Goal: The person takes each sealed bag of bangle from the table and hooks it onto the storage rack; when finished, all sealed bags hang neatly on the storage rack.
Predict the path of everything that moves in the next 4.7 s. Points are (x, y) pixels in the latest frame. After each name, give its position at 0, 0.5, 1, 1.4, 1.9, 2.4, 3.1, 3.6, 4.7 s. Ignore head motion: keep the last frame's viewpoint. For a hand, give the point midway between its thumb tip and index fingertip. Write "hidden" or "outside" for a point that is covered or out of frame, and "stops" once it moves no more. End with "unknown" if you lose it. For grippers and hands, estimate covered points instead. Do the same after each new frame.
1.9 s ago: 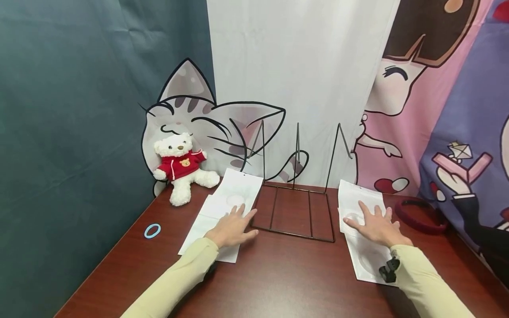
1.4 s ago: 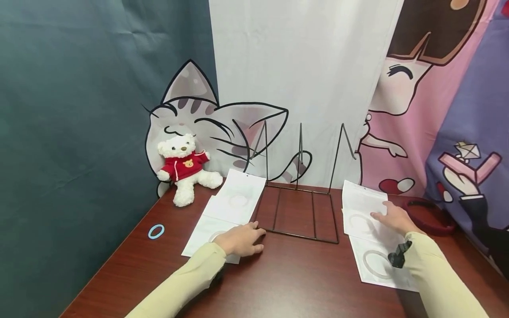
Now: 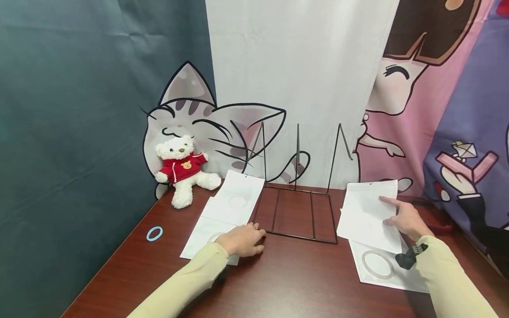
white sealed bag with bangle: (369, 215) (376, 214) (378, 215) (373, 216) (369, 207) (364, 201) (356, 190) (342, 176) (340, 159)
right hand: (385, 212) (390, 203) (394, 203) (389, 206) (387, 199) (382, 192) (372, 180) (356, 168) (355, 168)

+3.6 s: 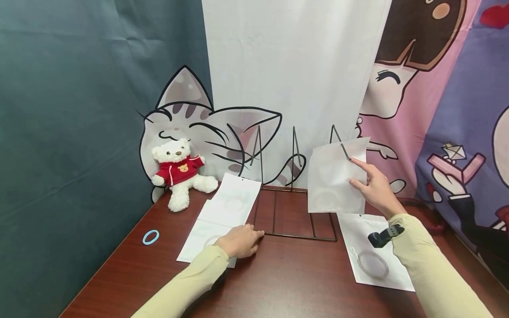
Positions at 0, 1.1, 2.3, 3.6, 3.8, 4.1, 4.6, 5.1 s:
white sealed bag with bangle: (337, 178) (331, 159) (329, 154) stops
white sealed bag with darker bangle: (373, 252) (373, 252) (373, 252) (369, 253) (370, 255) (371, 251) (366, 245) (351, 234)
right hand: (351, 169) (350, 170) (375, 227) (370, 233) (373, 236) (373, 229) (367, 214) (359, 201)

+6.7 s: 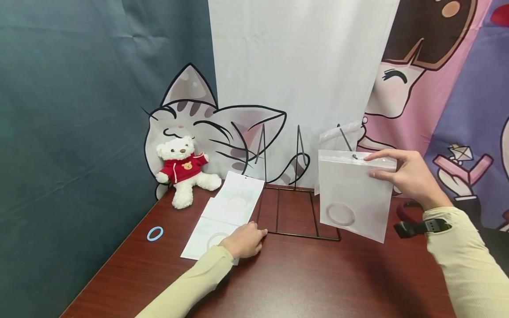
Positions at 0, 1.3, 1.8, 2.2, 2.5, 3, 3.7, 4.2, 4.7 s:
white sealed bag with darker bangle: (355, 194) (341, 172) (339, 168) stops
left hand: (263, 239) (264, 239) (264, 239) (263, 239) (259, 234) (238, 204) (223, 200) stops
right hand: (368, 166) (356, 151) (354, 158) (355, 183) (351, 198) (330, 227) (325, 228) stops

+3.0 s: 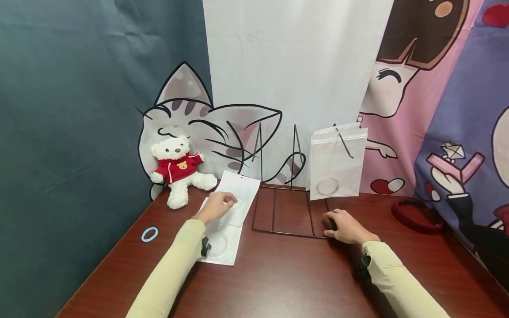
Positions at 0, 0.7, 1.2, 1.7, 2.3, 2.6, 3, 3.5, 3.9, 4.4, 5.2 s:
white sealed bag with pale bangle: (238, 196) (238, 196) (236, 199) (237, 204) (238, 201) (233, 199) (235, 202) (264, 211) (281, 200) (286, 200) (286, 197)
left hand: (233, 204) (218, 200) (217, 201) (219, 200) (220, 196) (215, 195) (214, 202) (241, 209) (259, 199) (268, 198) (271, 194)

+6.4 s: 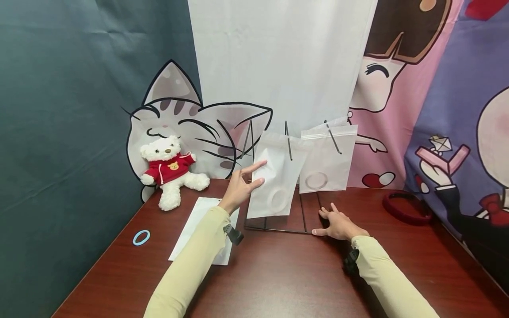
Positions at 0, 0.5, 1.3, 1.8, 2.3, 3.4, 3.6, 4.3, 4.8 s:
white sealed bag with pale bangle: (276, 176) (276, 167) (283, 164) stops
white sealed bag with pale bangle: (199, 226) (199, 226) (199, 226) (199, 226) (199, 226) (214, 229) (214, 226) (220, 220) (225, 218)
left hand: (265, 171) (265, 162) (259, 176) (249, 186) (220, 195) (205, 204) (206, 200) (208, 187) (207, 180)

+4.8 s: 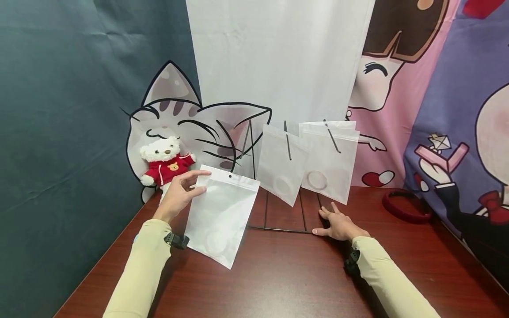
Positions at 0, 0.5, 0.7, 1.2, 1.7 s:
white sealed bag with pale bangle: (221, 215) (229, 197) (232, 195) (235, 193) (239, 192)
left hand: (207, 180) (211, 171) (213, 169) (215, 164) (219, 161)

